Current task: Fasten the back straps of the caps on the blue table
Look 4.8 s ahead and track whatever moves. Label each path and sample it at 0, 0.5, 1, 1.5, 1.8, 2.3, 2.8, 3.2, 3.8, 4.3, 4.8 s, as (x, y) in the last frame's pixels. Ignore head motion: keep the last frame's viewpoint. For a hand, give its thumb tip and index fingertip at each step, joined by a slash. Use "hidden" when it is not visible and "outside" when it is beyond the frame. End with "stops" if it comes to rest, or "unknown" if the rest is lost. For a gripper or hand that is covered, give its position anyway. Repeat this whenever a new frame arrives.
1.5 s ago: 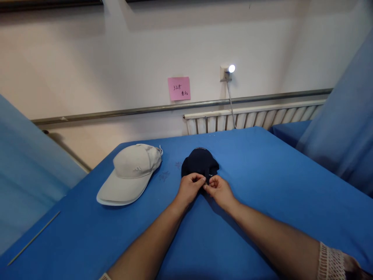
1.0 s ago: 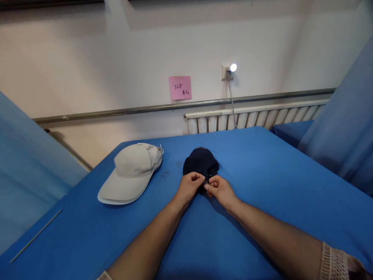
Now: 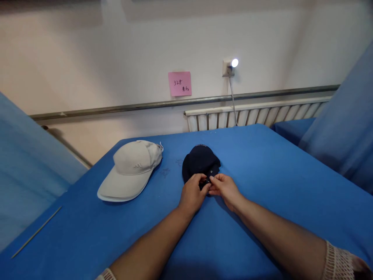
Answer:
left hand: (209, 185)/(208, 180) (208, 183)/(206, 180) (213, 189)/(206, 181) (208, 190)/(208, 186) (206, 186)/(208, 187) (207, 187)/(208, 186) (207, 187)/(208, 185) (207, 192)/(207, 187) (205, 192)/(204, 183) (196, 186)/(200, 183) (202, 186)/(204, 179)
right hand: (208, 176)/(214, 181) (214, 173)/(215, 172) (213, 174)/(213, 176) (214, 179)/(215, 180) (211, 181)/(211, 176) (211, 181)/(211, 177) (211, 180)/(211, 177) (214, 176)/(214, 174) (210, 181)/(209, 180) (211, 187)/(203, 176) (209, 179)/(207, 183)

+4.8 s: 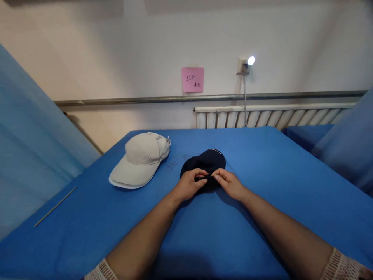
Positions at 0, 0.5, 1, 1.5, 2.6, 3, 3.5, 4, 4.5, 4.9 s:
left hand: (208, 182)/(209, 175) (206, 176)/(206, 175) (211, 184)/(211, 177) (209, 182)/(212, 182) (208, 181)/(208, 177) (210, 182)/(209, 180) (209, 183)/(209, 182) (199, 185)/(207, 181) (204, 187)/(205, 188) (204, 195)/(204, 195)
right hand: (214, 176)/(212, 179) (213, 183)/(212, 177) (213, 182)/(213, 183) (212, 182)/(213, 185) (211, 186)/(213, 185) (213, 184)/(213, 186) (211, 182)/(211, 183) (211, 186)/(209, 187) (212, 193)/(209, 199) (212, 195)/(210, 200)

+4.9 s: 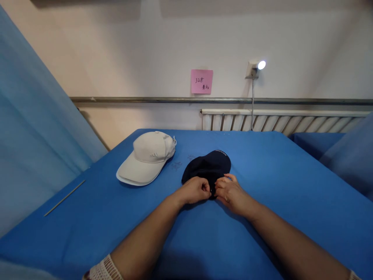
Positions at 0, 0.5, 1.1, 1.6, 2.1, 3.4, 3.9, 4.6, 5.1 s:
left hand: (209, 195)/(209, 195) (211, 186)/(210, 183) (211, 194)/(211, 188) (210, 187)/(212, 181) (208, 187)/(214, 185) (210, 185)/(207, 185) (211, 185)/(211, 185) (207, 190)/(209, 187) (208, 192)/(211, 191)
right hand: (217, 196)/(215, 201) (218, 194)/(213, 195) (217, 193)/(213, 195) (221, 185)/(215, 187) (220, 187)/(215, 189) (219, 188)/(214, 190) stops

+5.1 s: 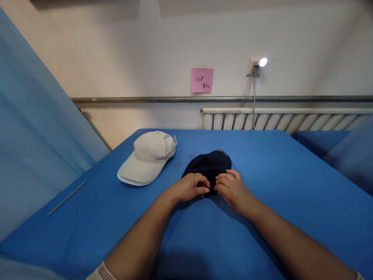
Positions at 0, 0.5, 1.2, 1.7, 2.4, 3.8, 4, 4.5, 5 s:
left hand: (209, 192)/(212, 191) (209, 189)/(213, 187) (211, 189)/(214, 189) (213, 187)/(216, 182) (211, 184)/(212, 182) (208, 180)/(205, 177) (208, 182)/(207, 180) (205, 177)/(203, 176) (205, 175)/(203, 174)
right hand: (219, 189)/(214, 192) (220, 188)/(214, 192) (220, 189)/(214, 191) (220, 184)/(218, 186) (221, 182)/(224, 183) (220, 185)/(221, 189) (221, 185)/(221, 186) (217, 187)/(217, 183) (219, 183)/(218, 182)

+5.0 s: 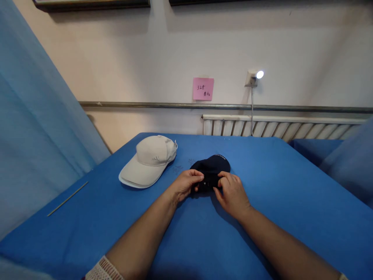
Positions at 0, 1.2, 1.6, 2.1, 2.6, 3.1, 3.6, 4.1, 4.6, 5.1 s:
dark navy baseball cap: (210, 170) (211, 172) (209, 170) (209, 169) (213, 174) (213, 177) (212, 179) (216, 185) stops
left hand: (205, 178)/(203, 178) (207, 180)/(204, 177) (210, 191)/(213, 184) (209, 193)/(216, 185) (207, 188)/(210, 185) (200, 182)/(200, 182) (203, 172)/(202, 173) (210, 180)/(210, 179) (206, 194)/(203, 189) (201, 191)/(209, 185)
right hand: (218, 187)/(218, 186) (224, 191)/(219, 188) (219, 193)/(213, 186) (221, 191)/(220, 192) (232, 195)/(228, 193) (219, 200)/(223, 203) (218, 199)/(228, 205) (230, 178)/(228, 179) (224, 190)/(228, 191) (225, 187)/(227, 187)

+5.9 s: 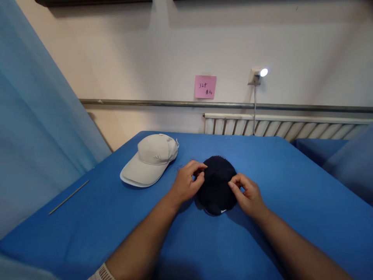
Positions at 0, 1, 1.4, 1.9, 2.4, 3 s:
dark navy baseball cap: (216, 184) (217, 188) (217, 189) (209, 177) (209, 179) (211, 173)
left hand: (203, 174)/(208, 170) (210, 181)/(215, 176) (216, 178)/(215, 171) (199, 163)/(207, 162) (208, 152)/(214, 160) (210, 144)/(211, 149)
right hand: (232, 184)/(233, 189) (228, 185)/(228, 189) (228, 186)/(229, 189) (233, 170)/(232, 174) (232, 169)/(230, 165) (230, 182)/(229, 183)

